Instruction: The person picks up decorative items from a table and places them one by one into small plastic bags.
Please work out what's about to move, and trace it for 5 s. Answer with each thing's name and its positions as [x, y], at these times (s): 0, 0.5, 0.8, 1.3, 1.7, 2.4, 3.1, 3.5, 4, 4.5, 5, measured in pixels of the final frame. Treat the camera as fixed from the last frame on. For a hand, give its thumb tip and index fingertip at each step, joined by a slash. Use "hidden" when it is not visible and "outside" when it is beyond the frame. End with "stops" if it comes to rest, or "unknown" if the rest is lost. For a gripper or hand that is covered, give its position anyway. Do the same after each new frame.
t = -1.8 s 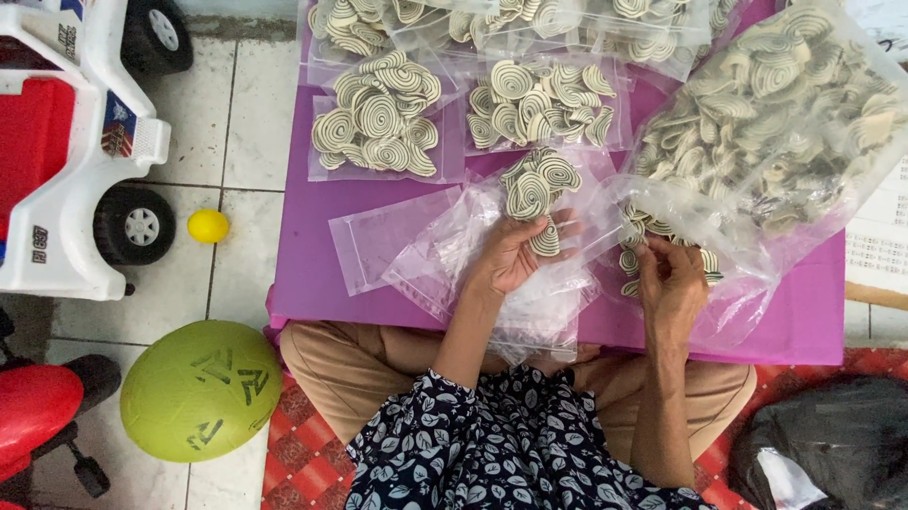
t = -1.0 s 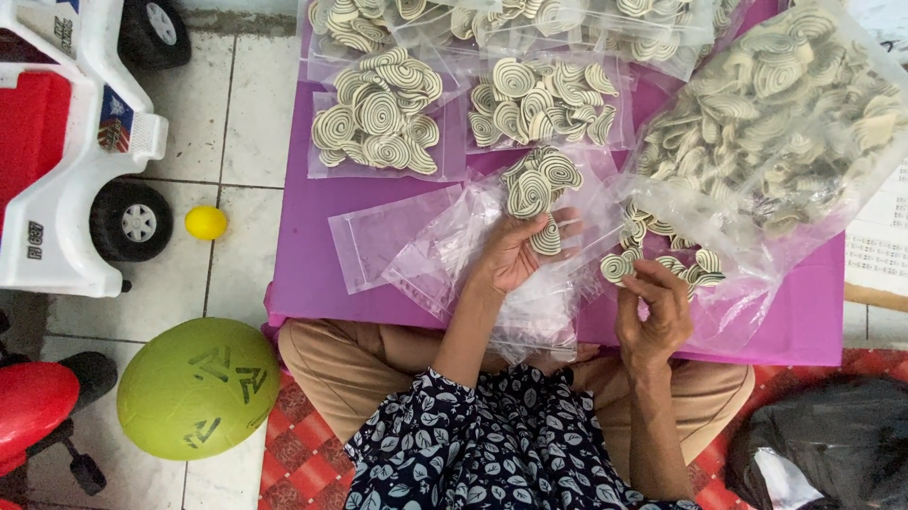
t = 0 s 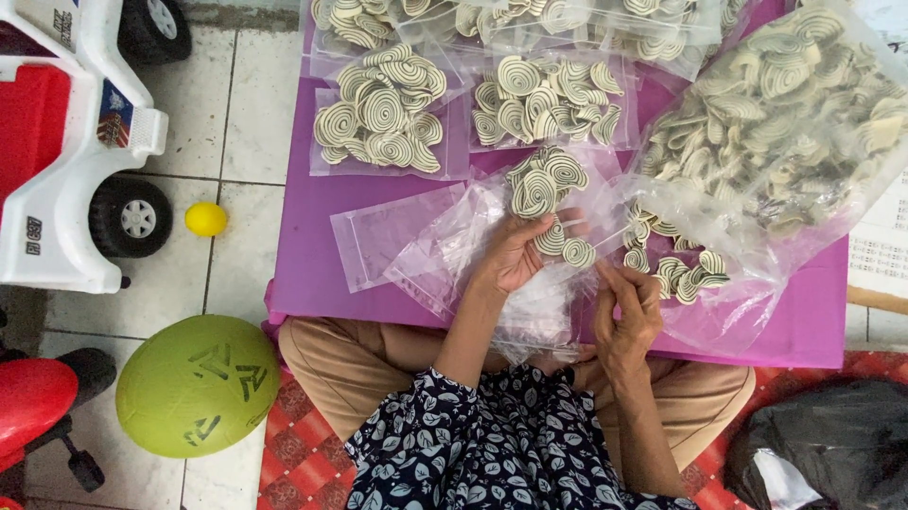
small round spiral chip: [577, 252] [577, 227] [575, 216] stops
curved oval spiral chip: hidden hidden hidden hidden hidden hidden hidden [644, 254] [651, 259] [601, 263] [584, 242]
right hand: [608, 277]/[597, 265] [587, 287]/[576, 249] [583, 281]/[572, 242] [606, 273]/[599, 250] [661, 280]/[655, 263] [627, 274]/[638, 262] [628, 275]/[643, 261] [654, 267]/[659, 259] [663, 270]/[671, 269] [617, 271]/[624, 275] [601, 256]/[604, 260]

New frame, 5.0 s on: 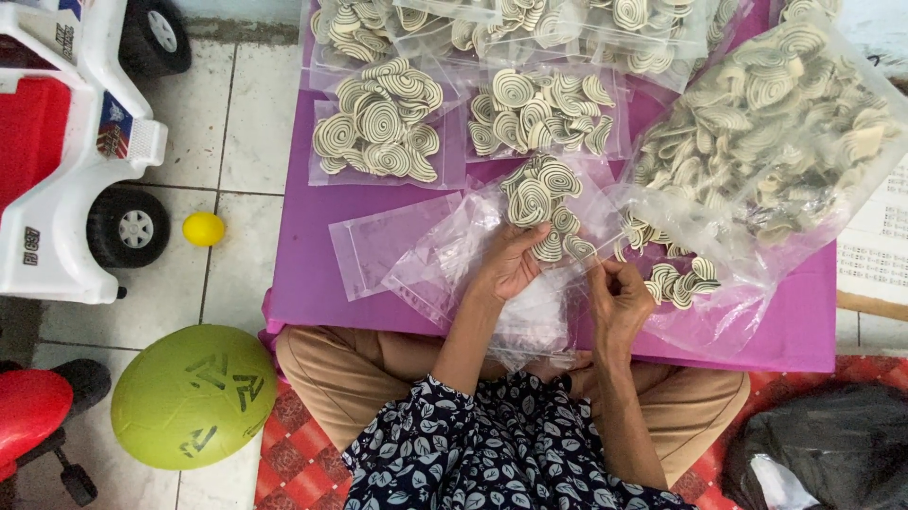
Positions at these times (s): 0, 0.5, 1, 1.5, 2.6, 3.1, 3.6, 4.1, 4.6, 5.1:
curved oval spiral chip: [579, 248] [574, 244] [572, 238] [567, 222] [572, 205] stops
left hand: [549, 226]/[551, 217] [559, 234]/[555, 213] stops
right hand: [596, 262]/[598, 265] [584, 252]/[586, 263] [584, 270]/[587, 244] [568, 281]/[562, 250] [581, 276]/[580, 253] [578, 275]/[590, 224] [567, 303]/[556, 248] [560, 295]/[561, 226] [637, 296]/[631, 269] [646, 269]/[651, 242]

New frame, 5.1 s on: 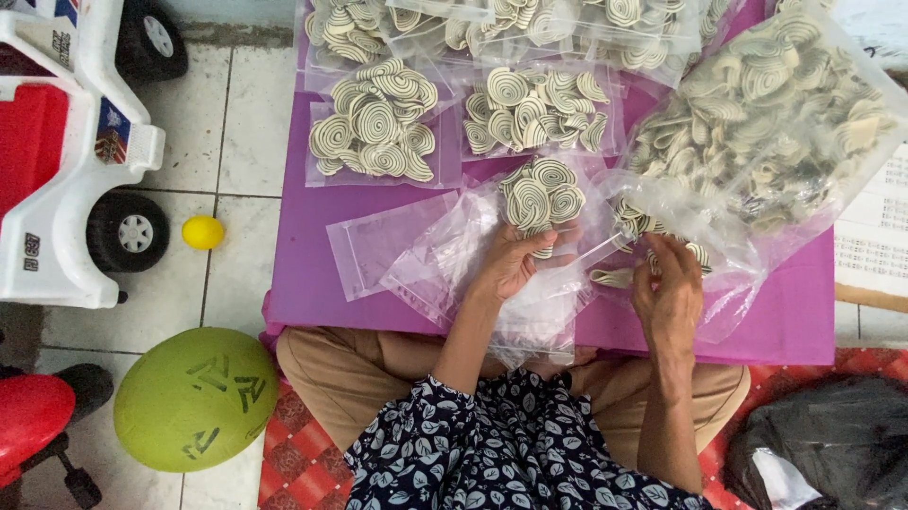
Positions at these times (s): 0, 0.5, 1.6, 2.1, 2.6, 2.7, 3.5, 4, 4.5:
large round spiral chip: hidden hidden hidden hidden hidden hidden [623, 247] [603, 249] [603, 249]
right hand: [643, 265]/[647, 237] [659, 205]/[672, 188] [653, 204]/[677, 178] [611, 232]/[618, 224] [605, 237]/[612, 217] [606, 238]/[613, 217] [654, 270]/[655, 249] [637, 285]/[625, 272] [651, 288]/[639, 271]

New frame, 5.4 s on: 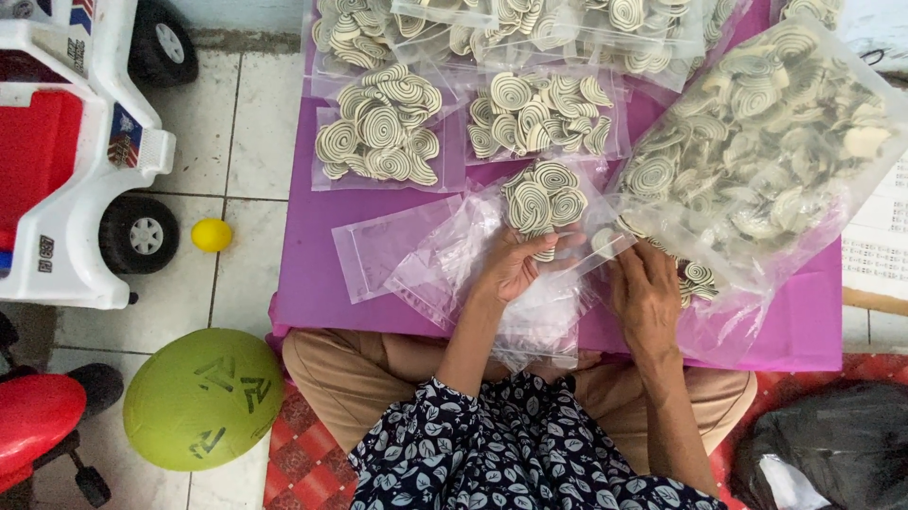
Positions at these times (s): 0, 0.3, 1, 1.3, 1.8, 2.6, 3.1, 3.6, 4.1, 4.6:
large round spiral chip: [607, 244] [627, 249] [603, 279] [600, 263] [581, 257] [578, 251] [574, 246] [575, 244] [575, 225] [576, 226]
right hand: [616, 260]/[616, 248] [641, 260]/[643, 250] [616, 271]/[617, 282] [614, 258]/[614, 267] [604, 273]/[604, 263] [588, 279]/[593, 255] [590, 287]/[585, 251] [590, 295]/[578, 269] [594, 285]/[582, 251] [589, 283]/[585, 262]

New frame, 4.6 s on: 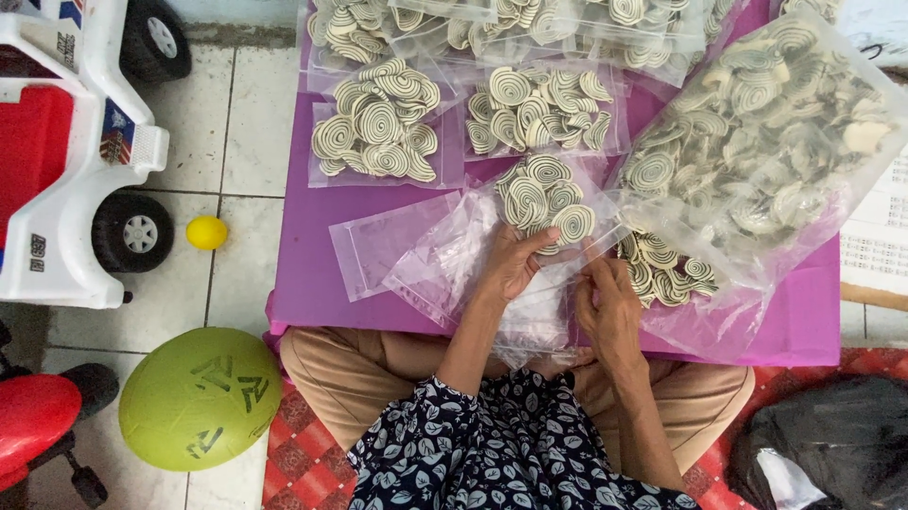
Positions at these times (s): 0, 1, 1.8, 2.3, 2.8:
right hand: [586, 280]/[583, 259] [663, 273]/[659, 253] [621, 259]/[628, 249] [645, 266]/[648, 252] [624, 266]/[627, 256]

